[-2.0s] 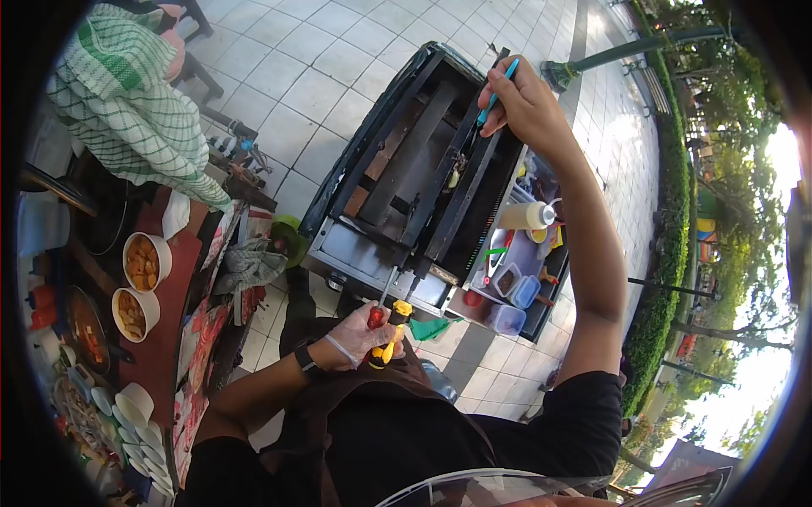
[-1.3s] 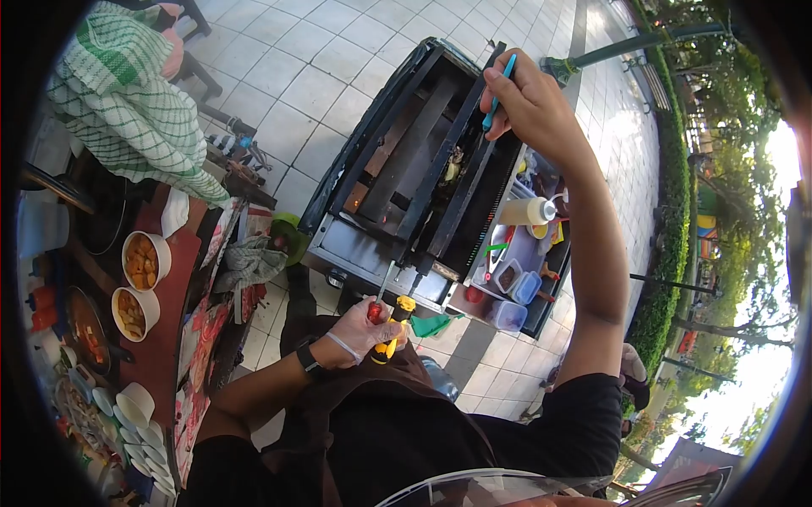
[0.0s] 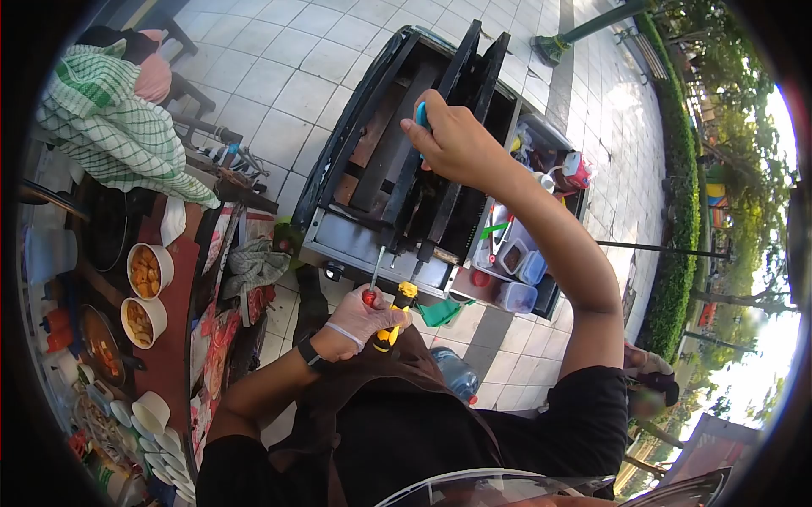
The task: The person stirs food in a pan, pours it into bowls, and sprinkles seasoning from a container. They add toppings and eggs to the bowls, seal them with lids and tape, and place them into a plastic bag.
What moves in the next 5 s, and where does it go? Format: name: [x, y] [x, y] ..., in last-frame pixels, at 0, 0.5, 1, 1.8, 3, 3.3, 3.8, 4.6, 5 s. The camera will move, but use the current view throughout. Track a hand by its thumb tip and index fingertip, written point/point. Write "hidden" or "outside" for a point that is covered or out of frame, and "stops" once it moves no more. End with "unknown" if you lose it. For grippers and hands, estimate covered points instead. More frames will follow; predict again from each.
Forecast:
blue-handled knife: [421, 117] [668, 225] [515, 208] [500, 218] hidden hidden hidden hidden hidden
hinged cake mold pan with red and yellow handles: [441, 165] [523, 170] [581, 202] [506, 193] [362, 245] stops
dark long-handled ladle: hidden hidden hidden hidden [102, 236] [102, 236] [102, 236] [105, 235] [92, 363]
left hand: [402, 315]/[376, 306] [406, 309]/[392, 305] [455, 322]/[440, 319] [437, 304]/[416, 290] [185, 397]/[170, 392] [196, 385]/[181, 372] [190, 411]/[182, 401] [163, 407]/[160, 392] [177, 436]/[175, 424]
right hand: [405, 126]/[425, 121] [652, 196]/[644, 192] [503, 209]/[512, 200] [409, 301]/[404, 291] [318, 266]/[343, 283] [325, 270]/[332, 285] [323, 275]/[339, 282] [118, 243]/[103, 212] [89, 367]/[86, 363]

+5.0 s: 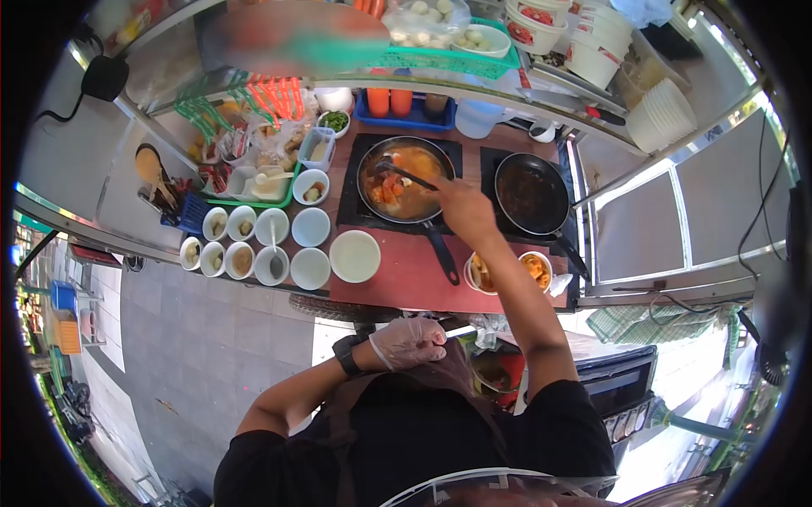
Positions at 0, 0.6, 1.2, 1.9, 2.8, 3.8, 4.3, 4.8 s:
dark long-handled ladle: [409, 176] [409, 170] [429, 167] [434, 163] [405, 187] [494, 215] [519, 242] [532, 241]
black frying pan: [530, 194] [530, 194] [530, 194] [530, 194] [527, 192] [545, 224] [545, 248] [548, 253]
left hand: [444, 354]/[439, 342] [368, 346]/[366, 340] [412, 350]/[408, 343] [412, 348]/[407, 341] [422, 225]/[415, 234] [489, 243]/[476, 242] [504, 279]/[496, 273] [516, 269]/[509, 267]
right hand: [440, 195]/[438, 185] [431, 182]/[430, 180] [454, 183]/[460, 183] [460, 180]/[463, 179] [568, 259]/[576, 249] [597, 325]/[603, 318] [589, 355]/[596, 346] [587, 361]/[594, 354]

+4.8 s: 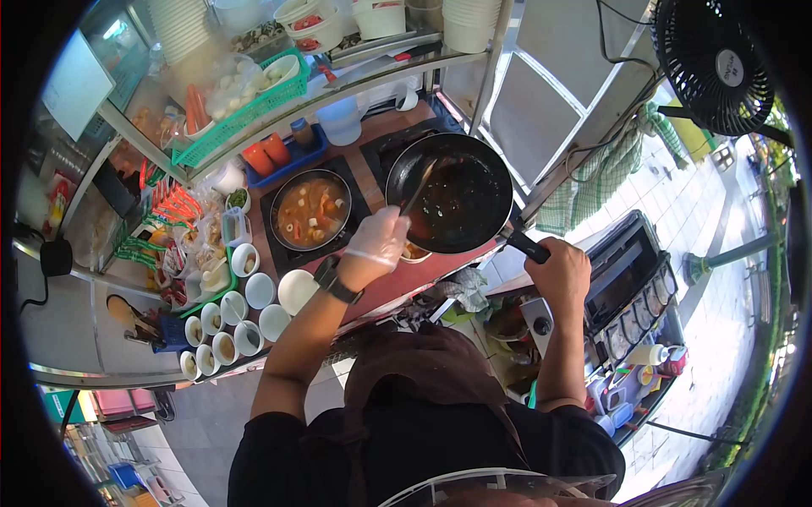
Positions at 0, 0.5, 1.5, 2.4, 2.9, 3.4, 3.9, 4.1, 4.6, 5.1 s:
dark long-handled ladle: [416, 191] [412, 225] [444, 227] [433, 210] [410, 200] [387, 229] [354, 253] [345, 255] [343, 253] [351, 250]
black frying pan: [449, 193] [461, 194] [473, 190] [475, 190] [474, 187] [459, 181] [421, 195] [413, 192] [409, 187] [416, 182]
left hand: [403, 221]/[399, 224] [392, 261]/[387, 259] [423, 259]/[419, 257] [414, 239]/[410, 233] [391, 229]/[384, 231] [370, 258]/[363, 257] [338, 285]/[331, 288] [331, 286]/[324, 290] [328, 287]/[323, 291] [336, 283]/[330, 286]
right hand: [535, 260]/[541, 249] [549, 257]/[552, 249] [560, 245]/[562, 237] [562, 246]/[565, 238] [564, 244]/[568, 235] [551, 233]/[555, 224] [524, 232]/[523, 223] [520, 228]/[519, 219] [521, 220]/[519, 213] [529, 219]/[532, 211]

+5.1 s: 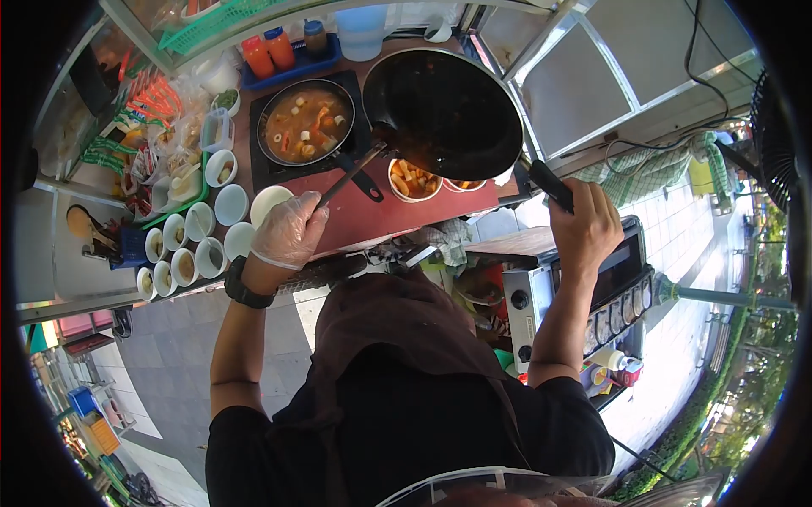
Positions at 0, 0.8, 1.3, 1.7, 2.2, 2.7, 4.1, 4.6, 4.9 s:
dark long-handled ladle: [350, 174] [361, 171] [362, 169] [399, 189] [409, 170] [403, 189] [423, 199] [397, 197] [408, 201]
black frying pan: [443, 114] [454, 110] [449, 107] [435, 132] [444, 123] [456, 113] [458, 129] [434, 144] [430, 144]
left hand: [324, 210]/[316, 212] [337, 210]/[330, 209] [339, 216]/[334, 206] [374, 224]/[368, 212] [390, 211]/[389, 196] [383, 227]/[381, 217] [395, 236]/[391, 225] [378, 237]/[371, 232] [384, 239]/[376, 235]
right hand: [562, 193]/[570, 186] [584, 196]/[593, 192] [592, 190]/[598, 189] [584, 184]/[586, 190] [583, 177]/[590, 173] [601, 181]/[608, 175] [600, 191]/[606, 193] [576, 183]/[581, 185] [573, 175]/[577, 173]

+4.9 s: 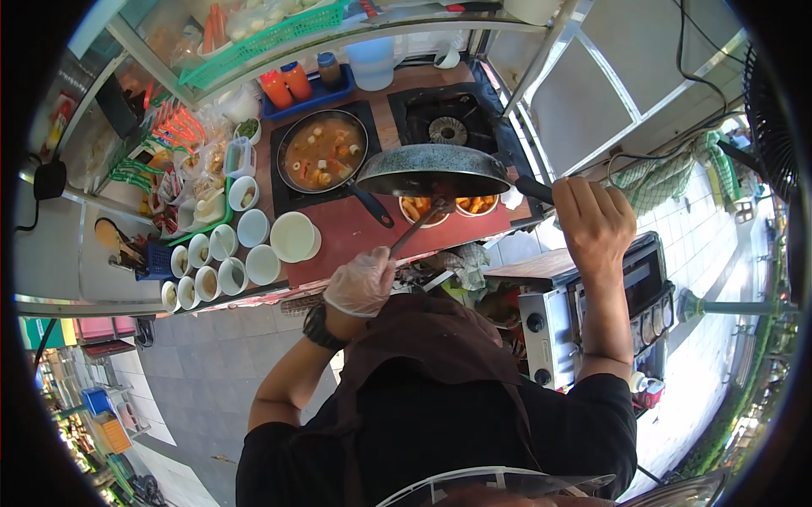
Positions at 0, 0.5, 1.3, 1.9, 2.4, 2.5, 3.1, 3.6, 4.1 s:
dark long-handled ladle: [416, 227] [396, 221] [337, 173] stops
black frying pan: [434, 171] [445, 168] [451, 113] [451, 122] stops
clear plastic seasoning container: [240, 157] [240, 157] [240, 157] [240, 157] [231, 160] [238, 158] [283, 258] [422, 259] [407, 261]
left hand: [390, 263]/[382, 260] [375, 259]/[366, 258] [376, 193]/[361, 182] [380, 194]/[343, 175] [254, 287]/[257, 268] [238, 291]/[239, 273] [308, 287]/[257, 209] [431, 299]/[394, 207] [422, 295]/[377, 220]
right hand: [566, 195]/[568, 192] [578, 183]/[581, 186] [506, 164]/[517, 159] [497, 152]/[507, 137] [235, 160]/[237, 157] [244, 154]/[246, 152] [288, 246]/[280, 228] [432, 238]/[425, 236] [453, 179]/[449, 179]

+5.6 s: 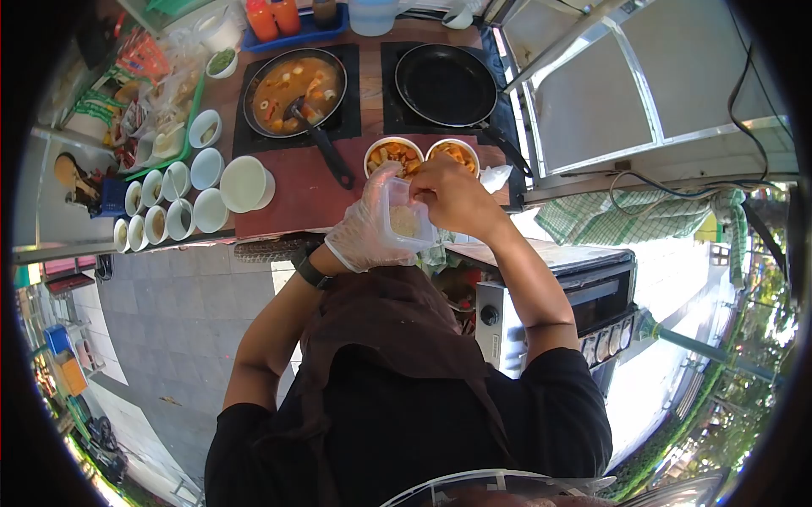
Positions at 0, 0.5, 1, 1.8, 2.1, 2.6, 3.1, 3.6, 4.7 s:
clear plastic seasoning container: [406, 215] [423, 213] [404, 213] [305, 155] [209, 75] [205, 95] stops
small clear plastic spoon: [409, 213] [430, 207] [478, 154] [311, 148] hidden hidden hidden hidden hidden
pinch of chopped green onion: hidden hidden hidden hidden hidden [220, 63] [209, 47] [393, 153] [373, 156]
left hand: [415, 259]/[392, 165] [426, 261]/[413, 165] [411, 258]/[395, 167] [325, 209]/[290, 132] [219, 100]/[198, 84] [198, 108]/[197, 88] [194, 65]/[197, 58] [382, 154]/[380, 150] [364, 153]/[360, 135]
right hand: [426, 196]/[418, 196] [449, 189]/[444, 188] [499, 144]/[496, 145] [323, 133]/[321, 119] [247, 47]/[248, 41] [223, 63]/[215, 60] [212, 43]/[209, 39] [395, 153]/[393, 147] [356, 82]/[350, 72]

